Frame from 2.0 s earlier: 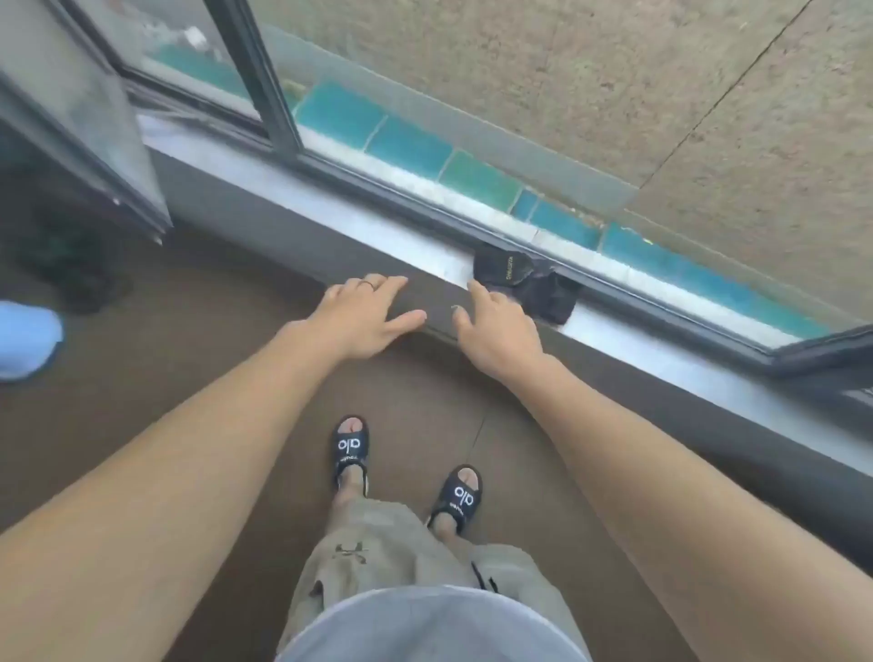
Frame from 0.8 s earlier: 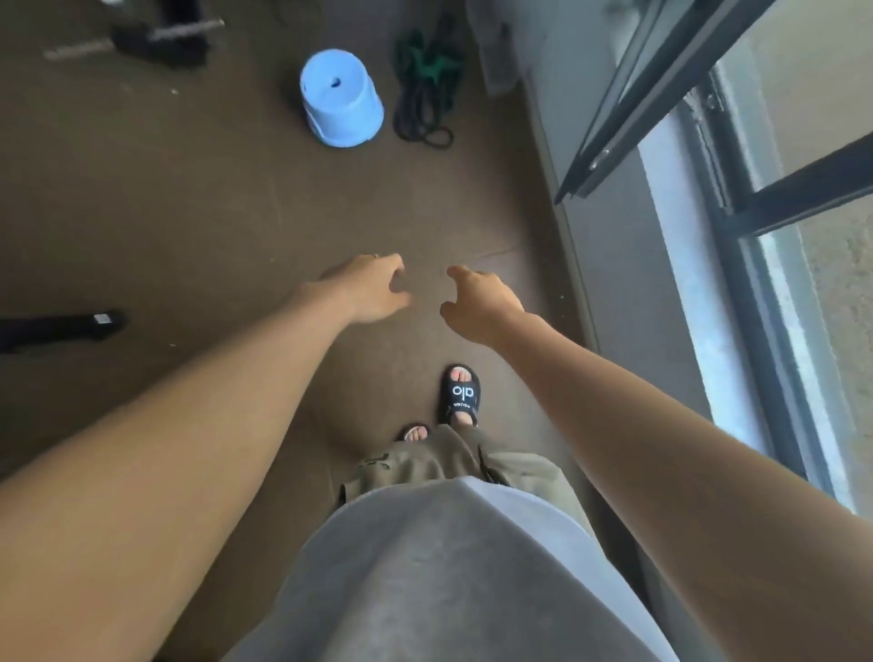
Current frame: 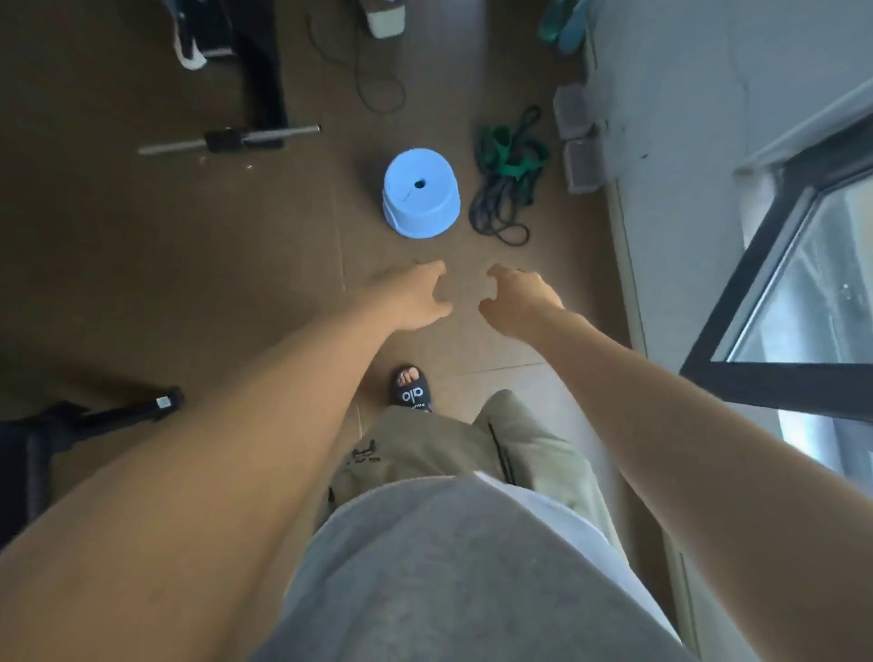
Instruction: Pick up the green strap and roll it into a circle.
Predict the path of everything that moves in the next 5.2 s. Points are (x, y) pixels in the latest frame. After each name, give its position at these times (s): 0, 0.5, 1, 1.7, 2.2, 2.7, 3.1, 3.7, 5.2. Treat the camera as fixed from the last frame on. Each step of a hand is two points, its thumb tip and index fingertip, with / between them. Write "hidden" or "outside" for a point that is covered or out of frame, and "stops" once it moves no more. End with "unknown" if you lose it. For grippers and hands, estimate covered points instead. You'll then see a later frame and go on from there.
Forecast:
green strap: (510, 154) (510, 154) (510, 154) (510, 154) (510, 154) (514, 155) (515, 168) (543, 138) (588, 94)
left hand: (451, 301)/(442, 269) (431, 112)/(428, 107) outside/(435, 3) outside (569, 36)/(565, 40) (516, 123)/(524, 128) (513, 134)/(520, 139) (560, 113)/(566, 117) (610, 85)/(635, 75)
right hand: (493, 299)/(491, 266) (476, 132)/(474, 134) (488, 35)/(483, 49) (572, 35)/(563, 46) (576, 78)/(578, 84) (513, 143)/(519, 142) (491, 155)/(511, 152) (563, 110)/(568, 107) (625, 72)/(629, 65)

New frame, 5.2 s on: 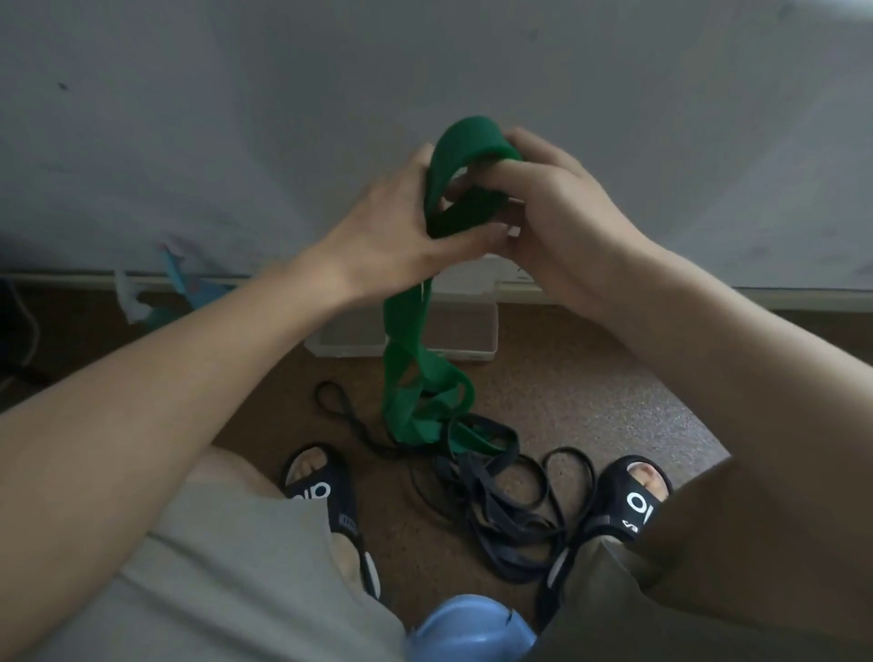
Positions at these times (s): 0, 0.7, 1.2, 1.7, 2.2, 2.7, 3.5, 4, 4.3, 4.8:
green strap: (413, 293) (403, 289) (427, 241) (413, 262) (450, 284) (430, 287) (451, 253) (478, 240) (461, 237) (434, 211)
left hand: (509, 222)/(473, 164) (482, 262)/(448, 197) (461, 248)/(443, 225) (441, 284)/(437, 265) (471, 295)/(476, 260) (477, 280)/(469, 235) (448, 250)/(473, 219) (460, 265)/(474, 226) (504, 278)/(510, 203) (478, 236)/(432, 205)
right hand: (475, 180)/(457, 165) (459, 175)/(449, 199) (540, 157)/(525, 149) (517, 208)/(507, 173) (457, 217)/(458, 254) (469, 215)/(468, 197) (495, 195)/(491, 188) (516, 164)/(514, 158) (534, 145)/(527, 142) (533, 164)/(530, 162)

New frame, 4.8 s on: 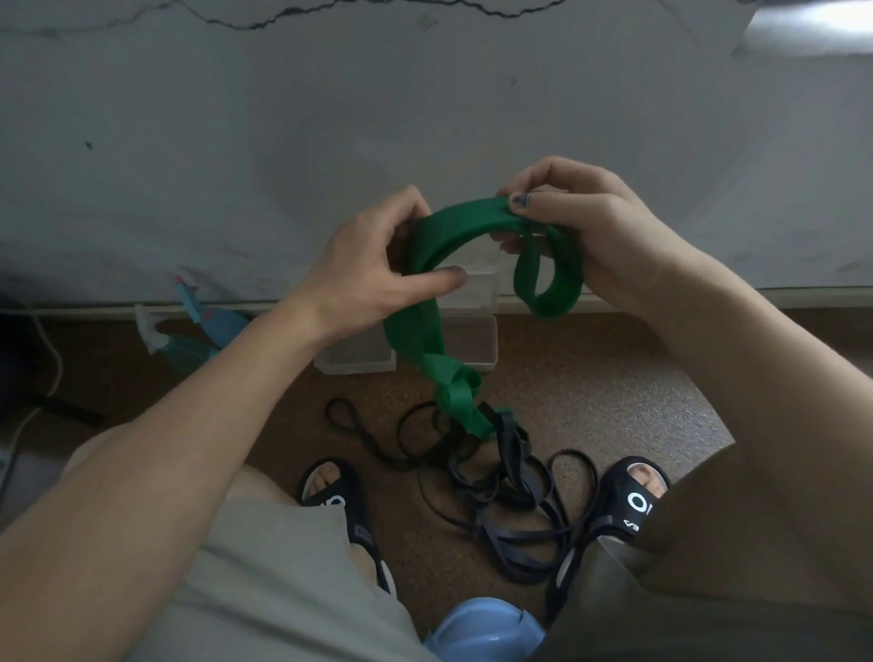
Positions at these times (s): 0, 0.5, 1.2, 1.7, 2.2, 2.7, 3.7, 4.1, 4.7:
green strap: (430, 252) (459, 315) (511, 295) (496, 290) (501, 289) (488, 285) (482, 306) (476, 299) (451, 306)
left hand: (469, 274)/(427, 249) (489, 333)/(464, 273) (493, 345)/(498, 324) (461, 359)/(474, 363) (403, 253)/(382, 273) (382, 300)/(381, 305) (484, 379)/(497, 306) (494, 354)/(473, 311) (473, 343)/(462, 328)
right hand: (514, 210)/(511, 209) (447, 271)/(455, 282) (509, 187)/(513, 192) (552, 159)/(555, 160) (555, 215)/(557, 220) (578, 203)/(573, 199) (506, 246)/(493, 258) (510, 246)/(503, 247) (487, 266)/(500, 286)

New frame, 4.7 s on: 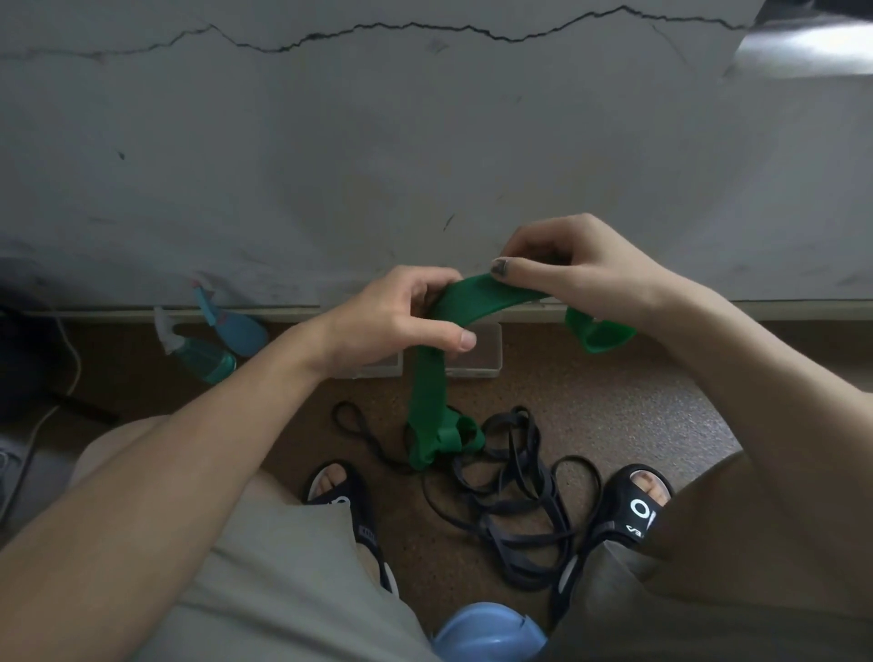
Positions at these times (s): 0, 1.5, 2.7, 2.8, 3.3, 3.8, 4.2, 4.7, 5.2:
green strap: (457, 303) (467, 328) (472, 325) (472, 333) (457, 340) (466, 317) (457, 350) (480, 290) (492, 289)
left hand: (477, 336)/(467, 325) (467, 356)/(475, 314) (485, 359)/(477, 328) (493, 365)/(500, 325) (469, 384)/(483, 328) (464, 362)/(446, 341) (485, 383)/(464, 337) (495, 367)/(471, 287) (442, 311)/(436, 302)
right hand: (491, 266)/(502, 285) (506, 329)/(515, 336) (496, 271)/(487, 291) (462, 272)/(450, 305) (451, 291)/(444, 273) (485, 275)/(501, 308) (444, 324)/(474, 337) (483, 239)/(507, 279) (485, 251)/(514, 288)

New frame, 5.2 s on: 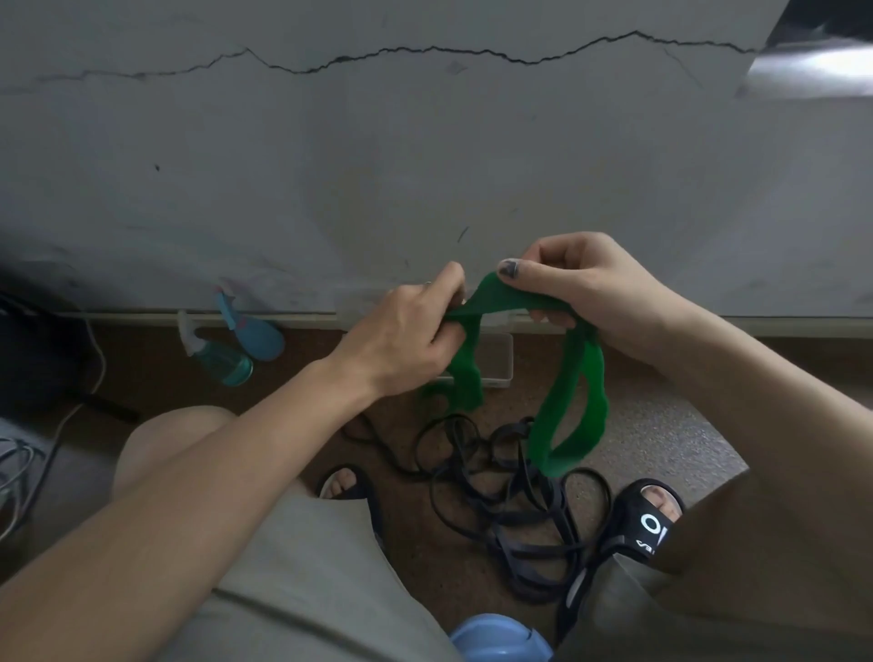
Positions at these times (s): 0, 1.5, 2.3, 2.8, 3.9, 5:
green strap: (505, 298) (470, 346) (534, 289) (532, 286) (480, 337) (465, 338)
left hand: (456, 319)/(450, 309) (485, 379)/(476, 335) (475, 382)/(446, 389) (377, 308)/(399, 305) (474, 373)/(477, 337) (482, 370)/(474, 319)
right hand: (499, 262)/(526, 297) (466, 314)/(502, 348) (590, 188)/(611, 232) (597, 187)/(615, 235) (506, 285)/(537, 327) (471, 313)/(461, 337)

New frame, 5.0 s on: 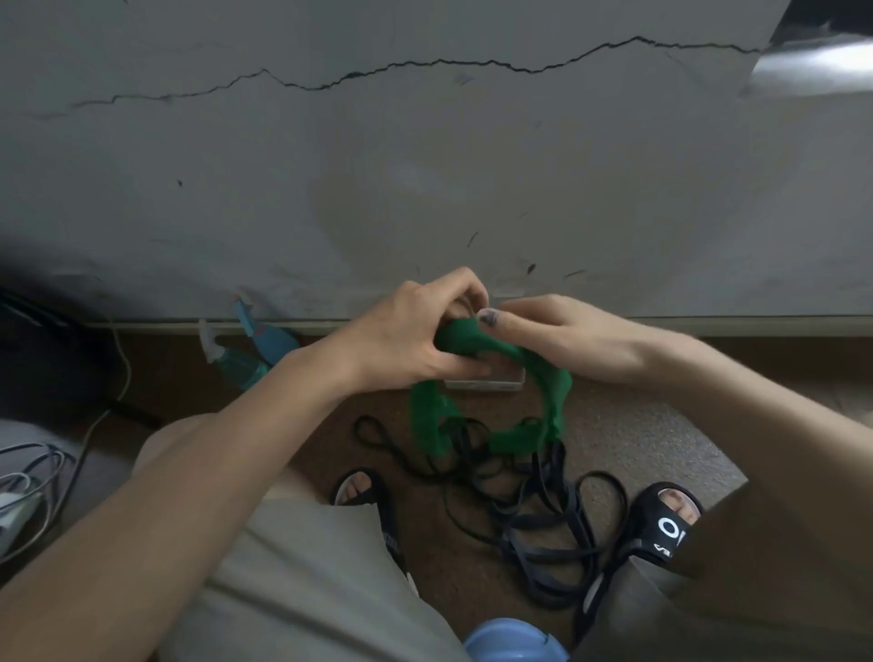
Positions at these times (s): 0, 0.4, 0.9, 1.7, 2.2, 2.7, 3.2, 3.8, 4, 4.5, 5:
green strap: (475, 338) (486, 324) (504, 355) (494, 339) (524, 403) (523, 304) (515, 385) (532, 326) (525, 348) (532, 354) (526, 252)
left hand: (491, 370)/(482, 320) (484, 372)/(473, 340) (492, 369)/(496, 335) (457, 383)/(464, 355) (497, 372)/(491, 336) (463, 378)/(446, 365) (504, 362)/(497, 328) (451, 360)/(440, 343) (476, 353)/(458, 330) (464, 355)/(484, 300) (427, 331)/(433, 309)
right hand: (479, 314)/(471, 338) (496, 279)/(531, 321) (471, 314)/(507, 348) (501, 293)/(544, 331) (460, 335)/(494, 353) (523, 261)/(550, 308) (468, 302)/(466, 323) (510, 295)/(536, 321) (475, 300)/(492, 332) (476, 299)/(500, 320) (522, 232)/(538, 253)

